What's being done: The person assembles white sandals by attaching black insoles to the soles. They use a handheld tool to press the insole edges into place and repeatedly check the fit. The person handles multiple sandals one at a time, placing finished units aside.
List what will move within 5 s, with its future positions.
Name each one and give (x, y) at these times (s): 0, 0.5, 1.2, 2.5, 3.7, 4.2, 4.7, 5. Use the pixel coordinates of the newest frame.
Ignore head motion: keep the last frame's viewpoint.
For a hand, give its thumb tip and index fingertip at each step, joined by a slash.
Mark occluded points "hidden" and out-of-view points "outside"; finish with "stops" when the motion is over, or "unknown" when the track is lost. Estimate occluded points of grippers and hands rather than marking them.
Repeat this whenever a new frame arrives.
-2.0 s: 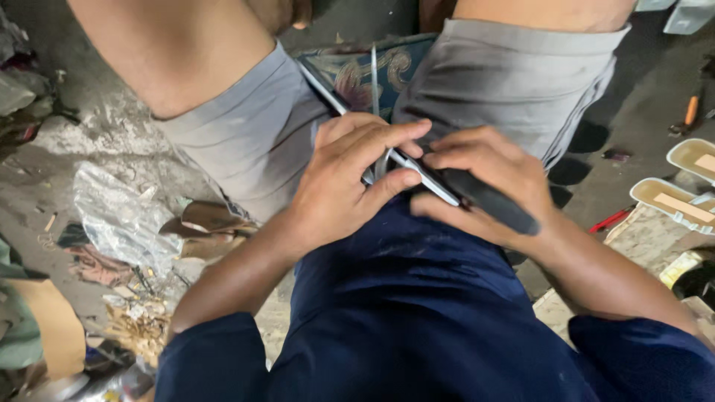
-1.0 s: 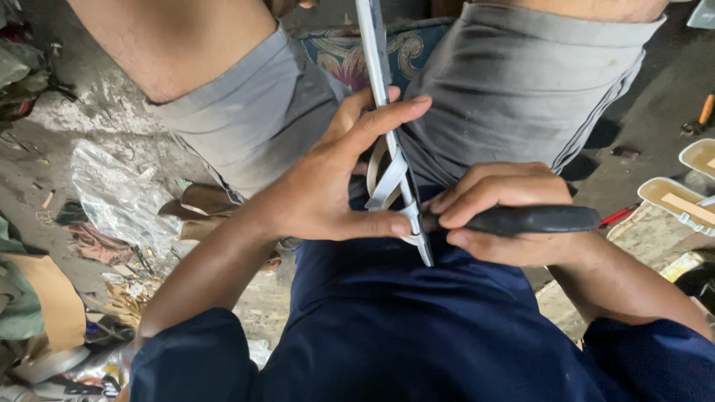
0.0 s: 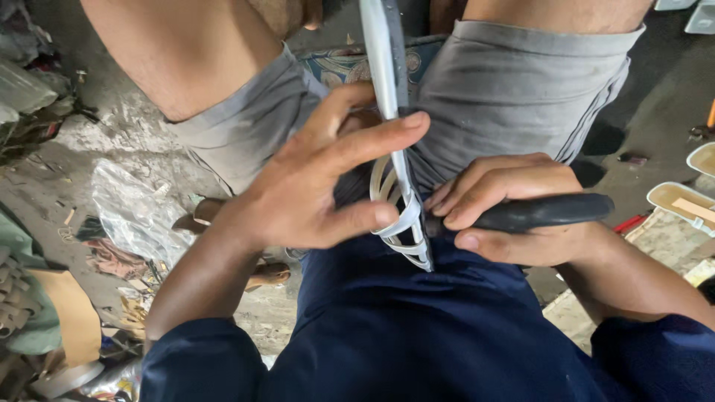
white strappy sandal: (397, 134) (418, 134) (439, 152) outside outside outside stops
black-handled hammer: (520, 213) (527, 203) (523, 203) (467, 180) stops
left hand: (391, 220)/(415, 130) (405, 221)/(438, 154) (423, 212)/(419, 97) (576, 27)/outside (596, 7)/outside (591, 10)/outside (573, 24)/outside (558, 32)/outside
right hand: (457, 236)/(458, 220) (457, 234)/(453, 216) (457, 228)/(456, 210) (548, 23)/(528, 29) outside unknown

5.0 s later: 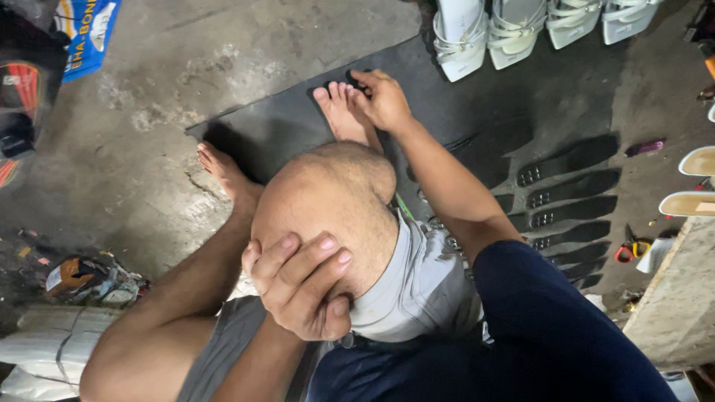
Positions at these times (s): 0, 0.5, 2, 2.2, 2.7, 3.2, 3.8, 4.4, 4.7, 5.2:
left hand: (344, 298)/(347, 255) (339, 285)/(344, 247) (32, 167)/outside (29, 166)/outside (26, 159)/outside outside (45, 137)/outside (49, 128)/outside outside outside
right hand: (352, 90)/(351, 72) (352, 107)/(356, 98) (37, 125)/outside (45, 135)/outside (8, 124)/outside outside outside outside outside outside

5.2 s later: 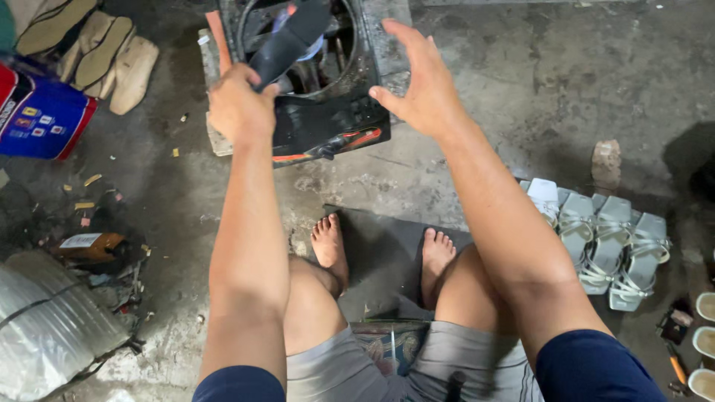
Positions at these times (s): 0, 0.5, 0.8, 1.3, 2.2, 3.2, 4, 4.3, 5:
black rubber sole: (288, 42) (287, 54) (347, 269) (447, 294) (448, 319) (469, 321) stops
white strappy sandal: hidden hidden hidden hidden hidden (362, 86) (352, 37) (349, 26) (365, 236)
left hand: (275, 92)/(254, 85) (275, 105)/(251, 88) (349, 268)/(351, 255) (439, 284)/(437, 259) (493, 339)/(512, 287) (421, 205)/(310, 104) (424, 234)/(414, 188) (422, 238)/(411, 191) (318, 193)/(312, 154)

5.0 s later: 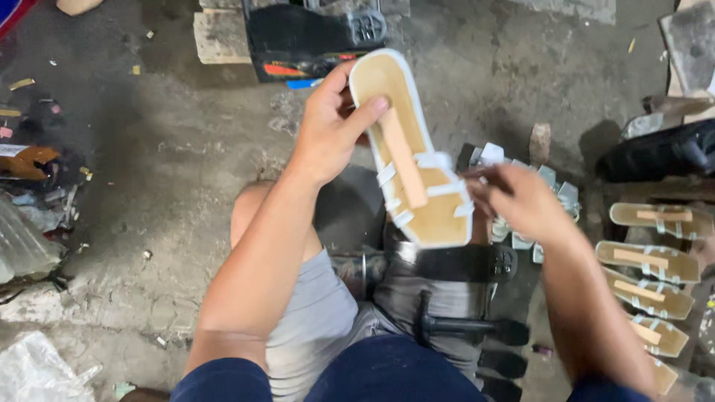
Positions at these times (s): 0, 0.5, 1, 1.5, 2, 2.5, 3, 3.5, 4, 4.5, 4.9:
black rubber sole: (458, 262) (535, 266) (478, 310) (427, 299) (424, 300) (417, 307) (419, 267) (437, 279) (447, 263) (440, 286) (437, 283)
white strappy sandal: (410, 151) (400, 276) (412, 279) (405, 290) (397, 291) (392, 290) (420, 236) (418, 254) (428, 240) (441, 271) (443, 260)
left hand: (381, 104)/(375, 74) (385, 230)/(386, 182) (394, 259)/(393, 212) (385, 263)/(408, 229) (405, 270)/(405, 228) (405, 270)/(403, 240) (343, 241)/(334, 213) (416, 313)/(405, 296) (425, 298)/(419, 292) (437, 295)/(439, 258) (425, 270)/(427, 252)
right hand: (482, 192)/(473, 182) (566, 273)/(573, 273) (503, 297)/(505, 265) (438, 283)/(443, 259) (433, 283)/(438, 258) (425, 290)/(427, 262) (482, 290)/(483, 272) (457, 256)/(471, 243) (483, 236)/(490, 232) (466, 280)/(469, 270) (471, 265)/(472, 249)

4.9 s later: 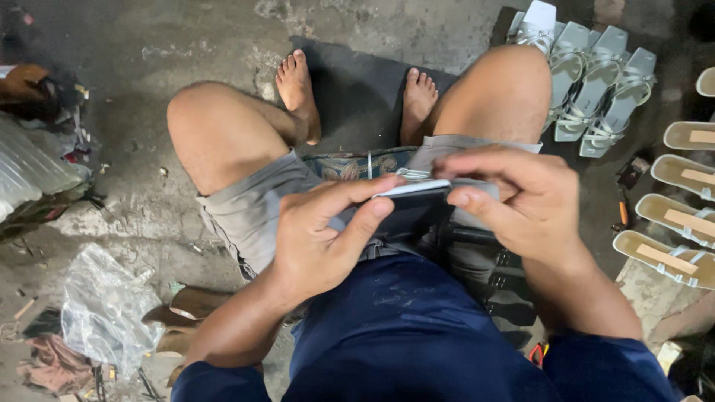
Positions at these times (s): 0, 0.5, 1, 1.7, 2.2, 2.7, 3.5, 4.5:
black rubber sole: (413, 212) (363, 159) (381, 153) (408, 158) (424, 157) (421, 158) (568, 246) (457, 185)
white strappy sandal: (413, 186) (381, 113) (380, 184) (404, 179) (420, 175) (419, 175) (561, 270) (392, 250)
left hand: (388, 202)/(392, 177) (280, 139)/(273, 122) (420, 203)/(427, 170) (443, 186)/(447, 176) (439, 185)/(436, 177) (427, 181)/(423, 170) (497, 291)/(516, 249) (397, 256)/(374, 228)
right hand: (452, 189)/(456, 167) (455, 233)/(458, 164) (442, 194)/(450, 177) (459, 192)/(466, 174) (476, 191)/(478, 178) (488, 193)/(478, 176) (635, 293)/(621, 256) (405, 268)/(397, 225)

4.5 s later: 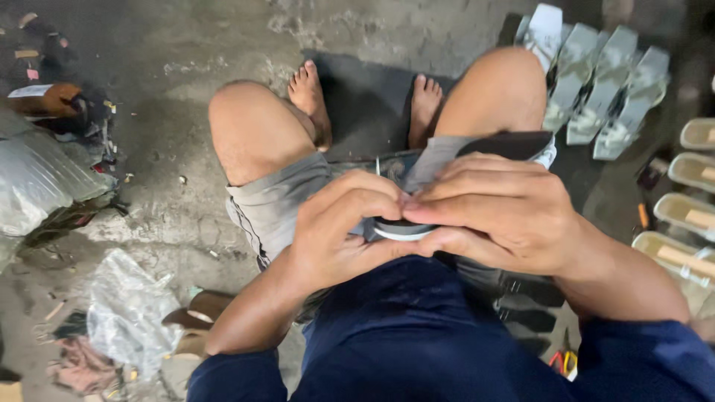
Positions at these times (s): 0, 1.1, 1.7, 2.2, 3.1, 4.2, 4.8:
black rubber sole: (469, 168) (472, 160) (465, 171) (450, 176) hidden hidden hidden
white strappy sandal: (408, 230) (444, 210) (450, 204) (441, 215) (423, 124) (393, 157) outside
left hand: (412, 239)/(391, 210) (442, 232)/(427, 203) (433, 232)/(416, 209) (425, 251)/(425, 197) (387, 196)/(384, 149) (348, 128)/(366, 129) (331, 22)/outside
right hand: (420, 246)/(413, 203) (448, 219)/(449, 197) (470, 200)/(473, 187) (464, 205)/(469, 197) (454, 171)/(449, 152) (458, 176)/(459, 173) outside

